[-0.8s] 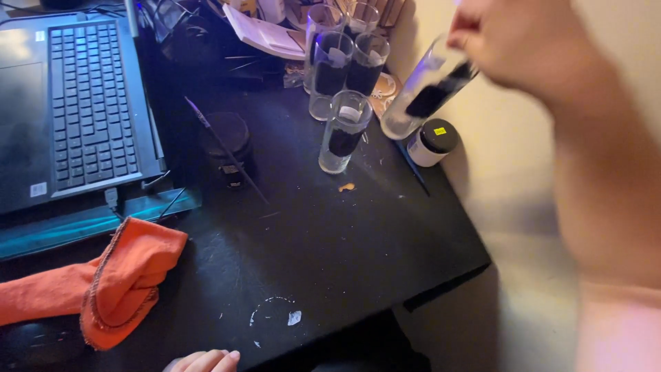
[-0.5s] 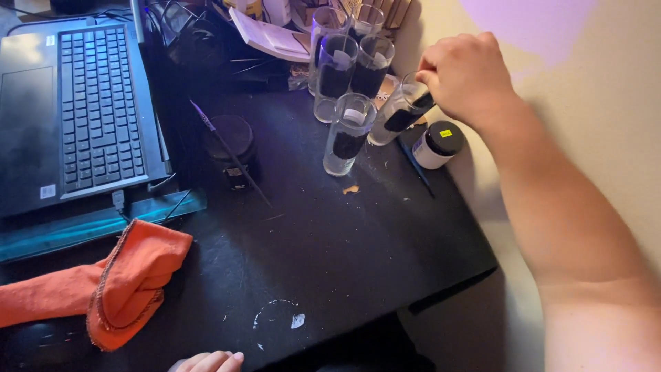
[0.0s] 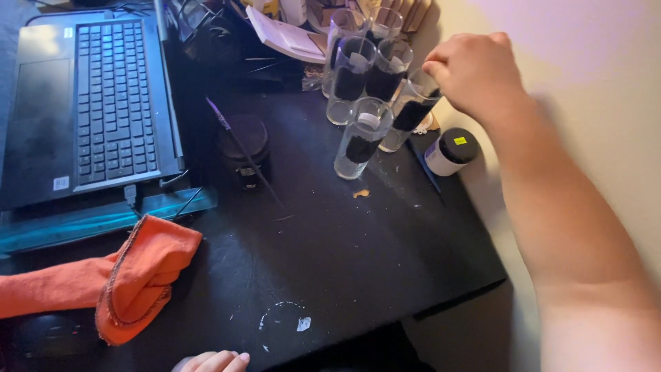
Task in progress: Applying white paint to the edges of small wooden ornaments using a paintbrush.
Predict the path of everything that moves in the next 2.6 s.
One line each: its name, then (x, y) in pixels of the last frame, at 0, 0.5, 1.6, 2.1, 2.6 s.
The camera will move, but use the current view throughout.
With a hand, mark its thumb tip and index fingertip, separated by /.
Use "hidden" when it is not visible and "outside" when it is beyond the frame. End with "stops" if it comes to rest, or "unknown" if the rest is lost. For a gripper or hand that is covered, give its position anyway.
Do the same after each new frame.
tall glass with black painted patch: (409, 113) (391, 129) stops
tall glass with black painted patch: (362, 138) (358, 141) (361, 121) (351, 129) (351, 129)
left hand: (235, 363)/(243, 354) (236, 361)/(243, 354) (238, 366)/(245, 358) (232, 370)/(233, 363) outside
right hand: (428, 63)/(426, 70) (366, 89)/(371, 102) (382, 71)/(380, 82) (347, 277)/(344, 272) outside

